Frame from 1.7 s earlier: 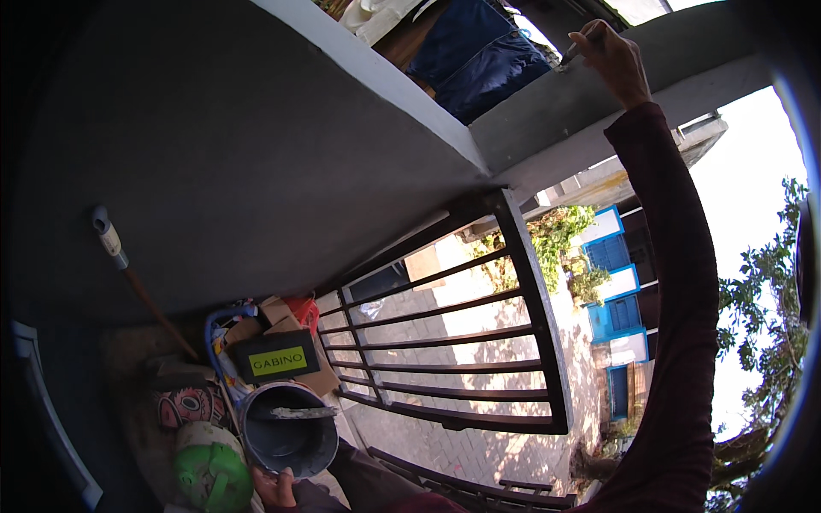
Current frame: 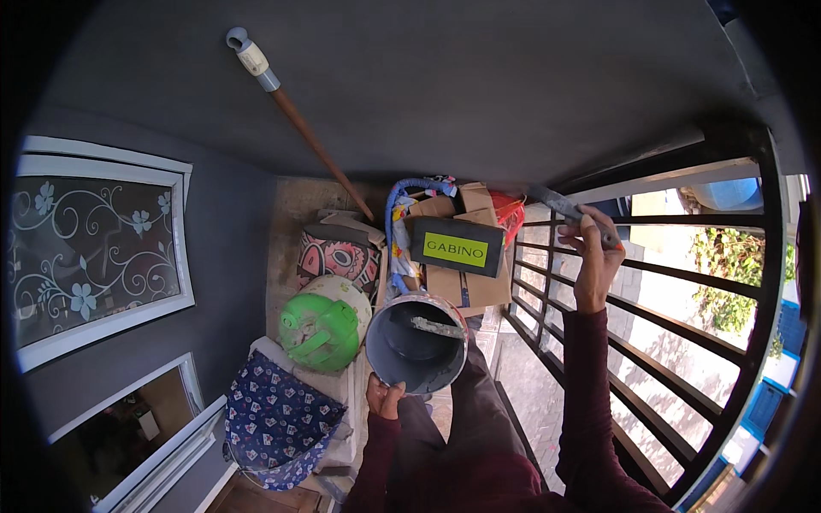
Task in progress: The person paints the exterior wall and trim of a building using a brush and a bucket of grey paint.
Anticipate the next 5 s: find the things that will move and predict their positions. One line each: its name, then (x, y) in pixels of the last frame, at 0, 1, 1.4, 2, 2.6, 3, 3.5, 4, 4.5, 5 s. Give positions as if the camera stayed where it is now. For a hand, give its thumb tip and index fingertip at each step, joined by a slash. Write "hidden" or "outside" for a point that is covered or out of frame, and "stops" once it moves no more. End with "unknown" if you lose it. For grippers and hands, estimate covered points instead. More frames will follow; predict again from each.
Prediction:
bucket of grey paint with stirring stick: (417, 344) (418, 358) (417, 361) (414, 363) (413, 358) (411, 357) (413, 347) (387, 338) (379, 335) (404, 326)
paint brush: (573, 214) (540, 211) (545, 209) (516, 184) (524, 183) (541, 195) (581, 254) (592, 213) (620, 192) hidden
left hand: (400, 381)/(391, 372) (408, 393)/(397, 380) (410, 394)/(404, 385) (405, 397)/(400, 392) (404, 393)/(394, 383) (401, 391)/(398, 387) (395, 384)/(387, 368) (366, 375)/(360, 359) (360, 372)/(353, 355) (374, 363)/(369, 345)
right hand: (593, 216)/(586, 206) (544, 224)/(543, 215) (546, 214)/(549, 198) (511, 179)/(541, 145) (526, 180)/(561, 152) (540, 200)/(571, 175) (607, 232)/(594, 236) (582, 224)/(583, 219) (623, 199)/(624, 189) unknown

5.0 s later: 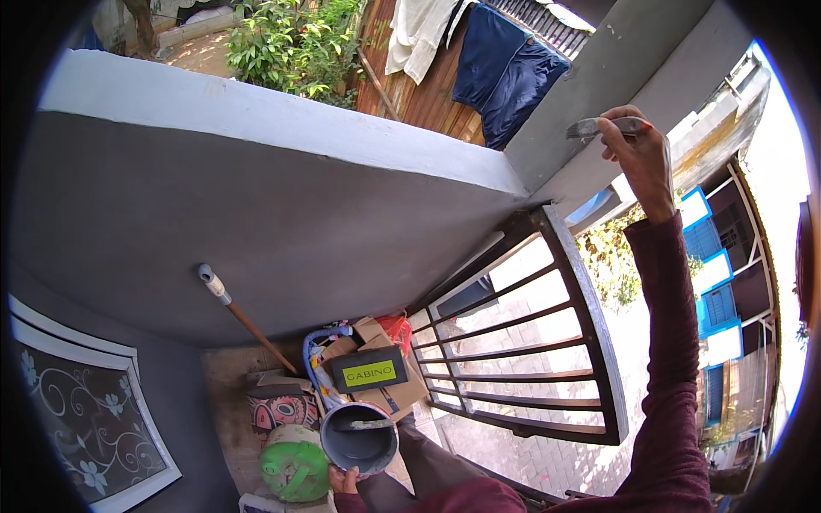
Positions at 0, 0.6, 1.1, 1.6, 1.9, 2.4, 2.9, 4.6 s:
paint brush: (603, 127) (601, 120) (558, 154) (553, 152) (545, 155) (528, 149) (517, 119) (533, 111)
right hand: (602, 122)/(604, 125) (592, 116)/(601, 115) (560, 145)/(565, 141) (551, 138)/(566, 137) (539, 151)/(551, 151) (524, 136)/(534, 134) (512, 124)/(523, 121) (525, 98)/(534, 96)

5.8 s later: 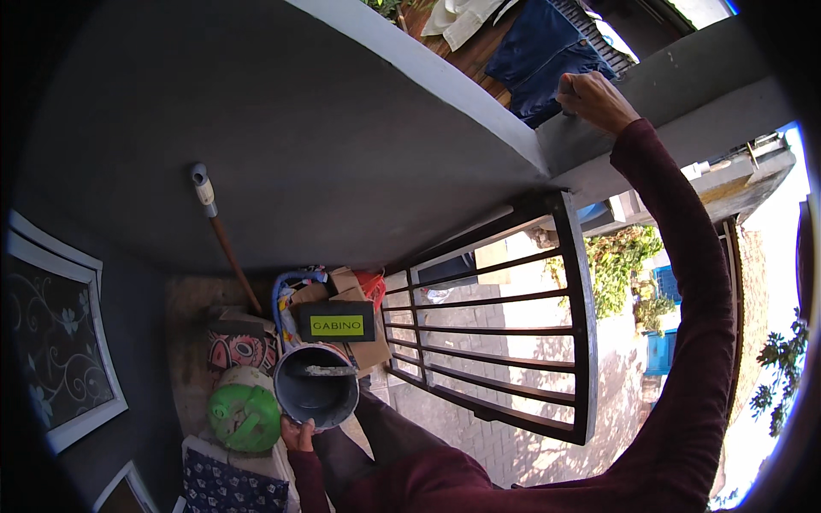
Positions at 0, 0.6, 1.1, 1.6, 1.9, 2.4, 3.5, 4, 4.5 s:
bucket of grey paint with stirring stick: (316, 387) (316, 385) (321, 381) (327, 373) (325, 376) (328, 380) (342, 388) (356, 388) (382, 399)
paint brush: (566, 94) (550, 133) (616, 112) (666, 100) (602, 146) (631, 110) (585, 97) (576, 180) (370, 409)
left hand: (307, 423)/(297, 413) (305, 420)/(294, 410) (308, 415)/(298, 410) (313, 411)/(303, 402) (312, 411)/(301, 405) (314, 413)/(303, 412) (338, 424)/(324, 413) (357, 427)/(342, 417) (385, 434)/(370, 427)
right hand: (561, 92)/(578, 102) (549, 133)/(557, 130) (609, 107)/(622, 107) (661, 100)/(661, 99) (597, 147)/(604, 149) (624, 104)/(633, 114) (582, 87)/(599, 105) (578, 170)/(579, 175) (380, 414)/(374, 405)

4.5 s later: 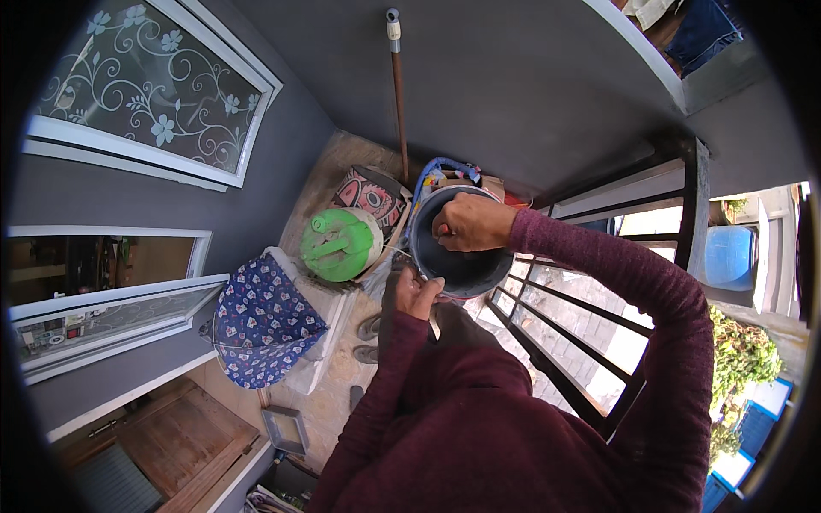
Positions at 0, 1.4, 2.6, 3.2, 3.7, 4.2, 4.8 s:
bucket of grey paint with stirring stick: (460, 245) (434, 255) (430, 167) (462, 171) (426, 188) (423, 182) (432, 194)
paint brush: (443, 230) (416, 253) (526, 181) hidden hidden hidden hidden
left hand: (440, 279)/(433, 267) (420, 294)/(411, 291) (394, 201)/(387, 196) (423, 198)/(419, 184) (388, 209)/(387, 199) (385, 203)/(382, 195) (391, 214)/(392, 205)
right hand: (449, 238)/(450, 232) (420, 259)/(410, 253) (567, 174)/(544, 184) unknown

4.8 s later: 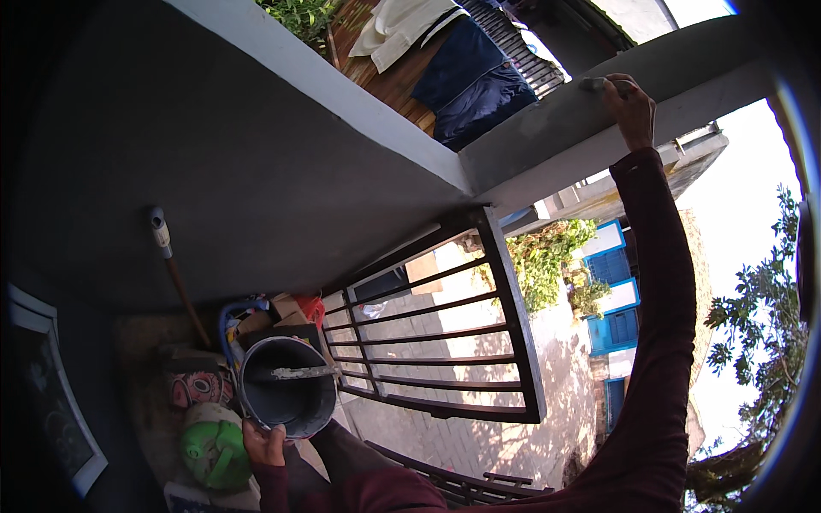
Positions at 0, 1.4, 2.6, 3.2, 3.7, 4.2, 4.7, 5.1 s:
paint brush: (603, 86) (505, 129) (563, 116) (589, 107) (536, 114) (513, 174) (566, 140) (646, 92)
right hand: (608, 81)/(609, 78) (513, 126)/(514, 123) (562, 109)/(565, 109) (588, 101)/(588, 101) (541, 109)/(545, 107) (515, 171)/(519, 169) (558, 153)/(559, 149) (640, 88)/(640, 87)

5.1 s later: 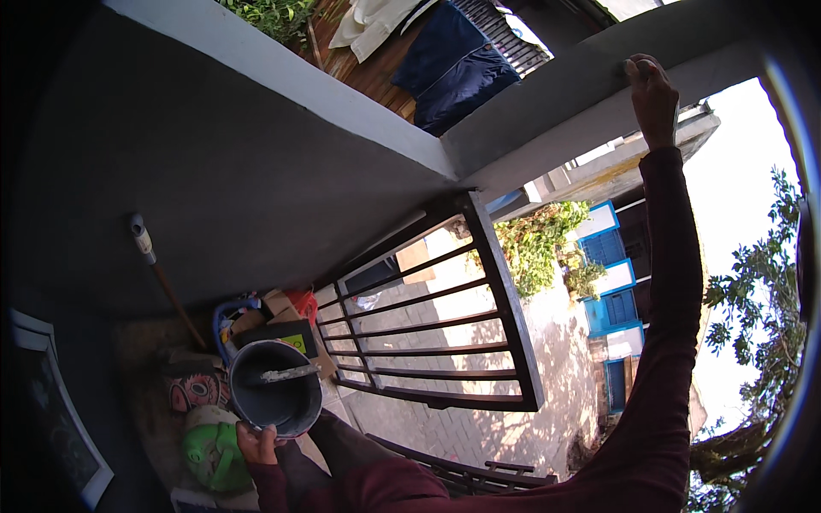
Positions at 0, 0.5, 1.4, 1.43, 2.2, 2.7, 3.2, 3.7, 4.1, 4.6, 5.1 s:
paint brush: (634, 68) (586, 94) (515, 140) (502, 147) (472, 123) (460, 147) (453, 145) (456, 117) (471, 172) (479, 124) (480, 140)
right hand: (627, 64)/(628, 63) (587, 91)/(587, 92) (506, 153)/(508, 150) (496, 162)/(497, 160) (474, 120)/(479, 117) (460, 145)/(472, 142) (453, 146)/(456, 146) (454, 120)/(462, 121) (468, 158)/(476, 164) (479, 114)/(489, 111) (478, 135)/(487, 130)

